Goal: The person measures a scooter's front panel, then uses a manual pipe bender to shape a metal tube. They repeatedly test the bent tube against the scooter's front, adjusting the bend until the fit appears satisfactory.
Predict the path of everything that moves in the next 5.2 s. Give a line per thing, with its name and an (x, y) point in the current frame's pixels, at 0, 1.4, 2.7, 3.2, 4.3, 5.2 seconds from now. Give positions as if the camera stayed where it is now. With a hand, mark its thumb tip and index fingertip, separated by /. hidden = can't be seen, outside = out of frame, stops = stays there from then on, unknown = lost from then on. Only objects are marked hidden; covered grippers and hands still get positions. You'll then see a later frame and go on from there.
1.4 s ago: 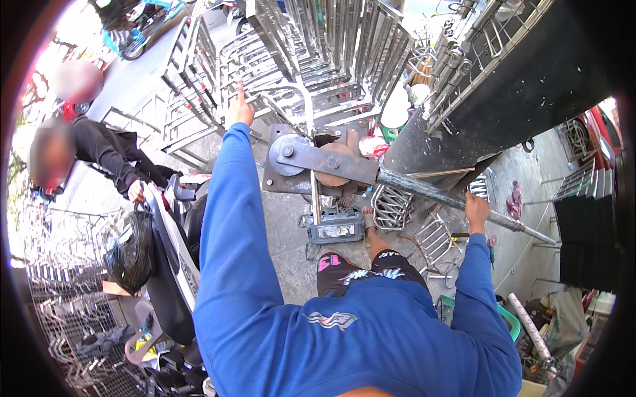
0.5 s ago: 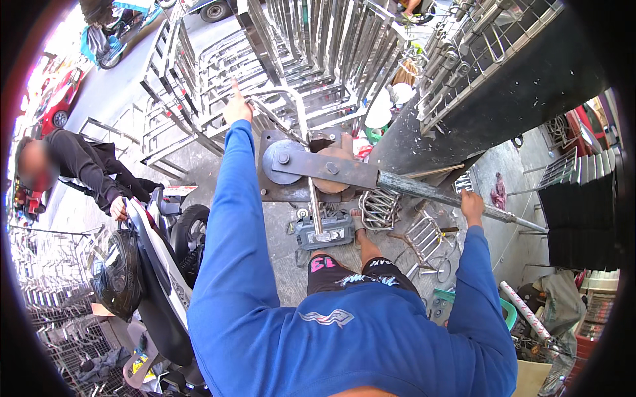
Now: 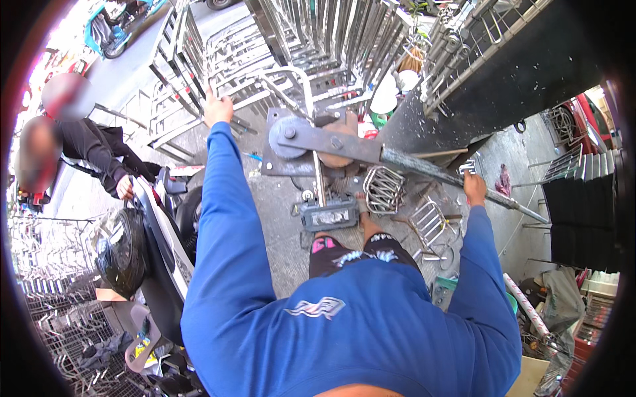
long steel pipe bender lever: (427, 169) (438, 175) (432, 168) (481, 189) (463, 250) (466, 242)
left hand: (225, 95)/(206, 86) (343, 224)/(332, 211) (356, 274)/(347, 269) (493, 185)/(477, 185) (464, 247)/(458, 243) (476, 253)/(467, 240)
right hand: (466, 171)/(469, 177) (491, 177)/(492, 178) (493, 189)/(492, 187) (496, 188)/(494, 187) (517, 302)/(519, 300) (521, 300)/(519, 302)

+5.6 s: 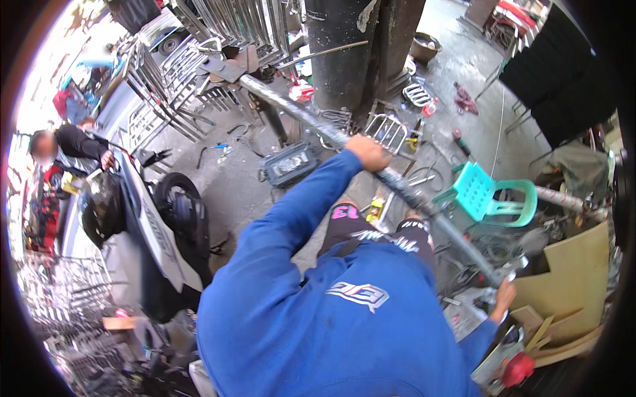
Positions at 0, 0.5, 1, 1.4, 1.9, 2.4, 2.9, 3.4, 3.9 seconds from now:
long steel pipe bender lever: (383, 171) (389, 173) (390, 158) (395, 154) (337, 220) (341, 248) (345, 216) (283, 253) (299, 240)
left hand: (389, 157)/(373, 156) (373, 157)/(374, 156) (361, 131)/(360, 130) (464, 199)/(447, 186) (380, 301)/(372, 290) (384, 285)/(374, 273) (371, 240)/(368, 231) (303, 294)/(295, 280) (299, 196)/(311, 197)
right hand: (508, 275)/(506, 282) (499, 268)/(502, 258) (500, 247)/(500, 256) (509, 242)/(510, 248) (435, 356)/(438, 359) (429, 353)/(427, 358) (436, 357)/(438, 359) outside (376, 374)/(373, 377)

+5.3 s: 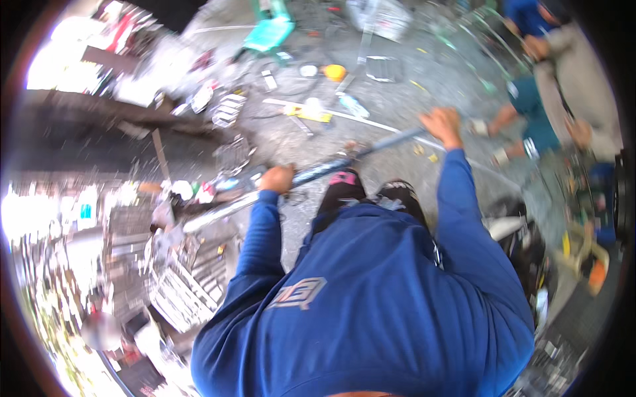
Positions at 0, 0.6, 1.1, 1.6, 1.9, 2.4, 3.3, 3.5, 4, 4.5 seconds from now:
long steel pipe bender lever: (316, 172) (312, 159) (314, 159) (318, 184) (326, 178) (324, 169) (329, 189) (324, 185) (323, 190) (332, 207)
left hand: (292, 169)/(285, 179) (296, 155)/(295, 163) (283, 155)/(284, 167) (293, 190)/(291, 183) (305, 176)/(303, 181) (308, 172)/(303, 179) (304, 194)/(304, 190) (295, 182)/(288, 181) (298, 178)/(290, 193) (300, 199)/(293, 198)
right hand: (418, 118)/(434, 123) (446, 91)/(443, 97) (452, 105)/(451, 110) (455, 135)/(455, 131) (473, 122)/(487, 129) (472, 124)/(483, 126) (434, 156)/(439, 159) (387, 163)/(393, 165) (392, 176)/(401, 169) (394, 189)/(405, 193)

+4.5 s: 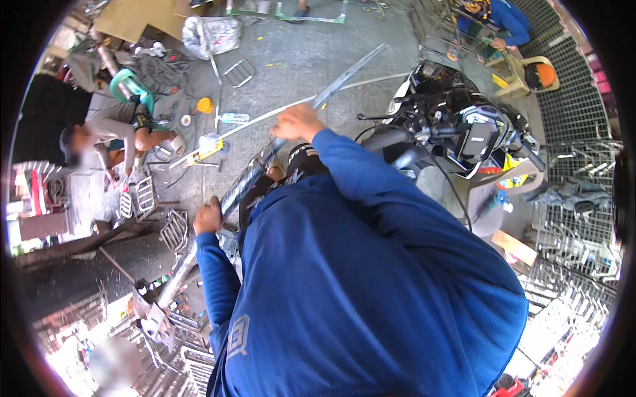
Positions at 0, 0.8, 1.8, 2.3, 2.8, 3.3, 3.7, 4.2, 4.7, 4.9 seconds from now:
long steel pipe bender lever: (241, 185) (226, 197) (235, 183) (241, 196) (252, 205) (249, 197) (236, 189) (191, 190) (165, 197) (156, 201)
left hand: (215, 199)/(214, 207) (221, 173)/(228, 186) (216, 200)/(215, 200) (218, 201)/(225, 217) (226, 216)/(224, 220) (234, 205)/(234, 216) (219, 188)/(220, 192) (180, 219)/(162, 219) (158, 215)/(146, 212) (146, 230)/(137, 230)
right hand: (274, 128)/(289, 126) (269, 108)/(283, 106) (276, 115)/(286, 113) (295, 127)/(301, 121) (304, 138)/(314, 132) (286, 125)/(302, 122) (275, 107)/(283, 88) (220, 79)/(222, 70) (162, 147)/(169, 150) (155, 145)/(163, 146)

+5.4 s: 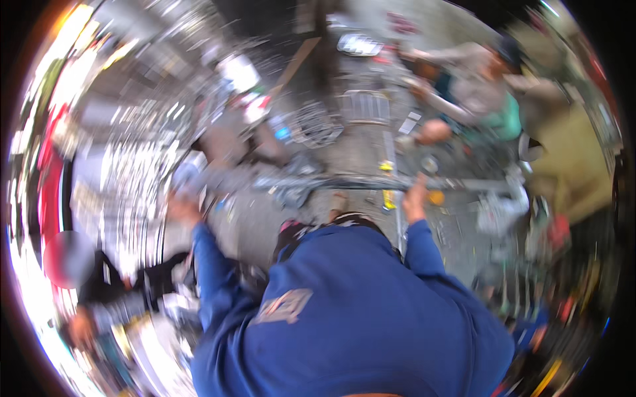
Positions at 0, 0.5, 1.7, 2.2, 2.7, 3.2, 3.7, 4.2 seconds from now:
long steel pipe bender lever: (363, 183) (367, 160) (338, 110) (305, 83) (294, 73) (288, 71) (248, 87) (248, 87)
bent steel tube: (166, 158) (173, 161) (169, 169) (165, 188) (163, 192) (161, 195) stops
locking pliers: (163, 180) (168, 181) (170, 187) (172, 198) (172, 197) (170, 201) (165, 210) (156, 209)
left hand: (184, 197)/(172, 193) (165, 192)/(151, 183) (172, 200)/(161, 206) (179, 212)/(169, 212) (187, 212)/(180, 221) (189, 213)/(192, 213) (184, 212)/(189, 211) (187, 210)/(192, 223)
right hand: (418, 172)/(415, 174) (420, 145)/(424, 151) (352, 90)/(376, 101) (322, 48)/(341, 60) (312, 29)/(331, 43) (289, 53)/(306, 50) (196, 173)/(205, 181) (180, 208)/(183, 219)

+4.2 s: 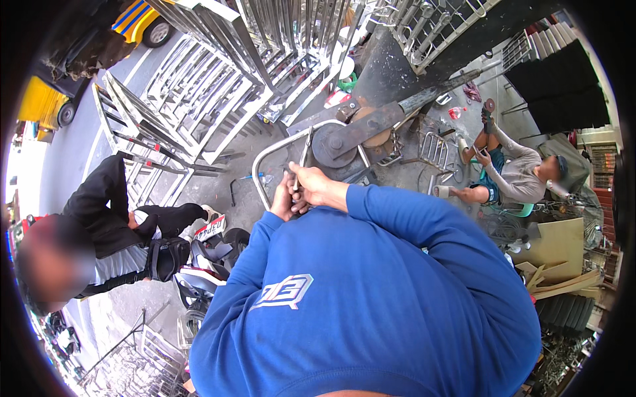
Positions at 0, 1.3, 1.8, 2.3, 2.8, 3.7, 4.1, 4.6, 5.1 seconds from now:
bent steel tube: (278, 145) (262, 134) (209, 129) (216, 171) (330, 295) outside outside outside outside
locking pliers: (303, 159) (317, 195) (360, 168) (344, 129) (355, 144) hidden hidden hidden hidden
left hand: (288, 172)/(293, 190) (256, 145)/(251, 144) (217, 158)/(212, 166) (201, 204)/(216, 210) (351, 315)/(332, 306) outside outside outside outside
right hand: (290, 167)/(290, 182) (337, 221)/(349, 229) (375, 187)/(385, 184) (358, 145)/(371, 142) (367, 153)/(364, 136) outside outside outside outside

